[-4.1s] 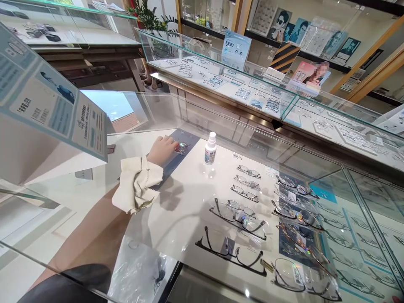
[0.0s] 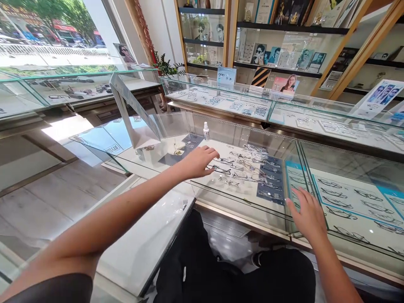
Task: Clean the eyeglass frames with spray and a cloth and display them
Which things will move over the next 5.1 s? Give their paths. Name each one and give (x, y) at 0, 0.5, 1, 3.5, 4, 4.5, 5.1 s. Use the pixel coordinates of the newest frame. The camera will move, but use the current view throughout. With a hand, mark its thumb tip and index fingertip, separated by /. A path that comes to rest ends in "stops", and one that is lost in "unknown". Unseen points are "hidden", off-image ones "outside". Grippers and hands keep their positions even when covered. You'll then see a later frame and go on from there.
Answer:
black eyeglass frames: (221, 168) (223, 162) (209, 179) hidden hidden hidden hidden
left hand: (214, 169)/(217, 161) (215, 160)/(225, 156) (198, 180)/(206, 178) unknown

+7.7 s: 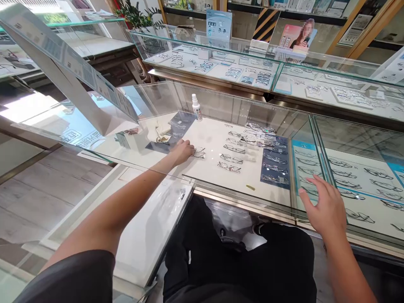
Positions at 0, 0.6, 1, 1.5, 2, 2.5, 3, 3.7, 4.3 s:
left hand: (192, 153)/(190, 157) (195, 160)/(193, 159) (200, 159)/(198, 155) (192, 158)/(196, 156) (193, 156)/(194, 159) (184, 169)/(188, 169) unknown

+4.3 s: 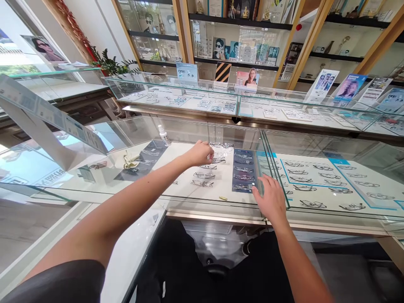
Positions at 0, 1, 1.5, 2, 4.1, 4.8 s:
thin dark eyeglass frames: (215, 158) (139, 197) (162, 176) (178, 162) (179, 159) (178, 157)
left hand: (209, 160)/(208, 162) (137, 199)/(135, 201) unknown

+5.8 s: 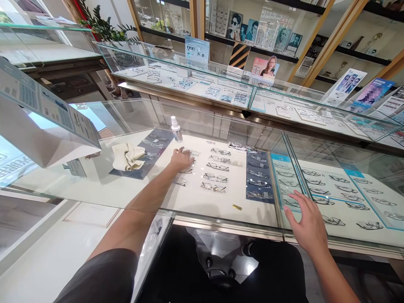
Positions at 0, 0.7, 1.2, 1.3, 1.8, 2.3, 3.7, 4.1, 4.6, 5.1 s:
dark round eyeglass frames: (241, 147) (241, 147) (241, 147) (241, 147) (241, 147) (246, 147) (155, 190) (179, 158) (194, 146) (194, 146)
left hand: (193, 158)/(192, 157) (187, 162)/(186, 163) outside outside (246, 169)/(243, 169) (245, 157)/(240, 153) (153, 204)/(158, 191) (178, 167)/(180, 160) (196, 149)/(195, 149) (196, 148)/(194, 150)

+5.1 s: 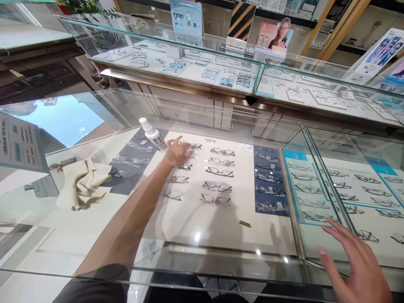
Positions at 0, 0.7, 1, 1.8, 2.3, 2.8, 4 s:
glass-fronted white display drawer: (136, 282) (136, 282) (136, 282) (136, 282) (104, 284) (73, 286) (85, 241)
left hand: (192, 150)/(191, 151) (158, 198)/(155, 201) (105, 275)/(101, 281) unknown
right hand: (321, 248)/(320, 229) (323, 244)/(319, 226) (323, 246)/(319, 224) (323, 251)/(318, 221) stops

